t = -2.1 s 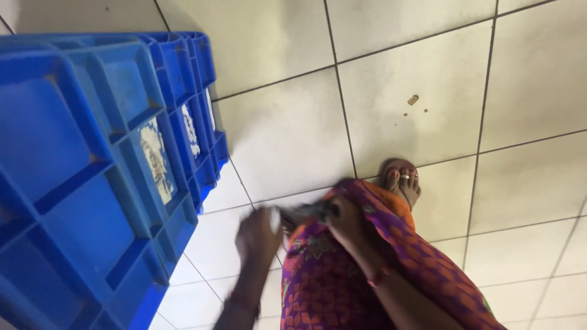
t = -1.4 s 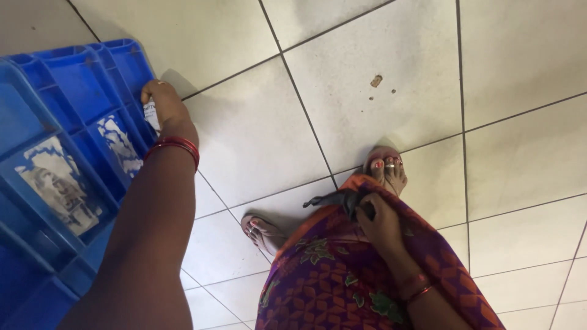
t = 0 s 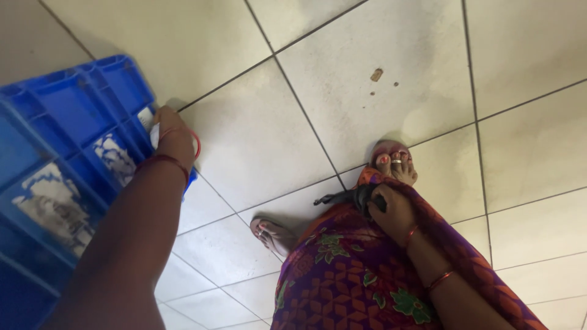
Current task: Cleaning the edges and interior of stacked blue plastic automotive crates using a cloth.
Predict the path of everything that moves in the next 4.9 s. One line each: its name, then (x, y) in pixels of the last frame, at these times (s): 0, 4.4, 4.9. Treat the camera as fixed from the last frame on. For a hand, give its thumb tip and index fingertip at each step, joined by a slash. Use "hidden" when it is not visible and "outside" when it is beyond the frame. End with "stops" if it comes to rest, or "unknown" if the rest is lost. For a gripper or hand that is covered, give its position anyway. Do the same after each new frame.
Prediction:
dark grey cloth: (356, 197) hidden (298, 233)
right hand: (369, 204)/(375, 197) (226, 180)/(222, 172) (304, 223)/(304, 214)

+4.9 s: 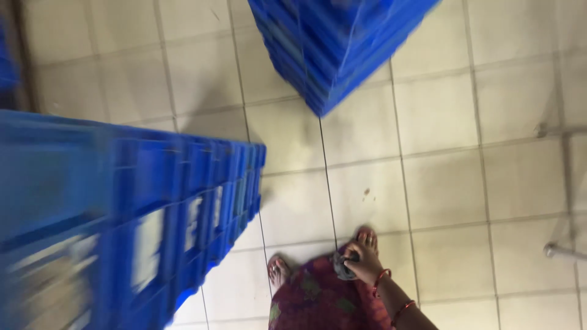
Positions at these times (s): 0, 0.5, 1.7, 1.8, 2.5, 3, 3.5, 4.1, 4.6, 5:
dark grey cloth: (342, 266) (327, 329) (270, 302) (272, 294) (267, 194) (258, 191) (256, 197) (261, 223) outside (284, 327)
tall stack of blue crates: (138, 220) (138, 220) (135, 200) (142, 210) (164, 236) (167, 237) (152, 223) (130, 208) (84, 228) (112, 240)
white paper label scrap: hidden hidden (61, 329) outside outside outside outside hidden hidden hidden
right hand: (347, 259)/(348, 254) (324, 316)/(326, 310) (254, 272)/(263, 248) (254, 264)/(257, 234) (237, 167)/(240, 150) (229, 166)/(231, 151) (221, 170)/(220, 153) (226, 193)/(232, 161) outside/(213, 318) (253, 295)/(255, 263)

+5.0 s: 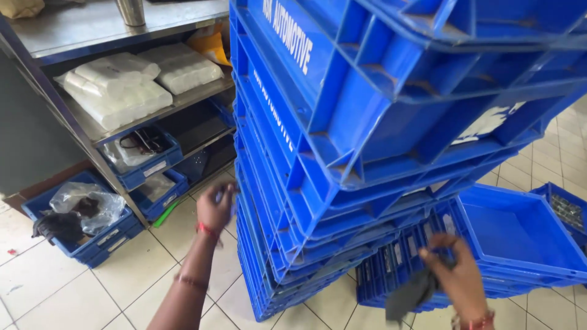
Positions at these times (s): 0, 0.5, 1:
dark grey cloth: (412, 293) (362, 266) hidden
tall stack of blue crates: (353, 165) (330, 180) (310, 174)
left hand: (231, 186)/(233, 182) (293, 256)/(263, 236) (213, 226)/(201, 221)
right hand: (418, 256)/(427, 243) (366, 231)/(362, 218) (384, 321)/(370, 271)

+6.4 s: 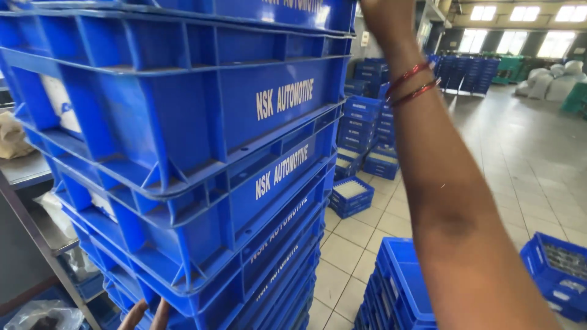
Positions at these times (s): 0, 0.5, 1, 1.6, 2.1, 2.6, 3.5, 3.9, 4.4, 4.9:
dark grey cloth: hidden (357, 37) (338, 65) (290, 74) (287, 90) (262, 140) (199, 192) (238, 189) (193, 227) (208, 239)

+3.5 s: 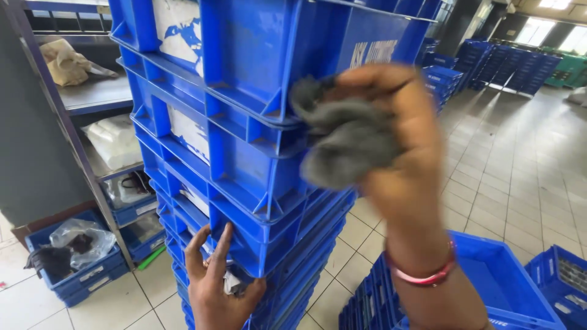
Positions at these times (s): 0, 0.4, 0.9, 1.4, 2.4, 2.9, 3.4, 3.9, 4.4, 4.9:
dark grey cloth: (344, 138) (339, 147) (319, 173) (324, 189) (415, 101) (421, 96) (439, 98) (414, 139) (318, 216) (361, 170)
white paper label scrap: (233, 283) (231, 277) (229, 284) (230, 279) hidden hidden hidden (221, 298) (228, 288) (225, 286)
right hand: (323, 141)/(350, 85) (337, 148)/(352, 118) (306, 170)/(347, 121) (328, 164)/(354, 126) (409, 108)/(434, 84) (426, 104)/(443, 73) (439, 97)/(444, 79) (404, 143)/(410, 128) (316, 239)/(310, 189) (361, 173)/(369, 147)

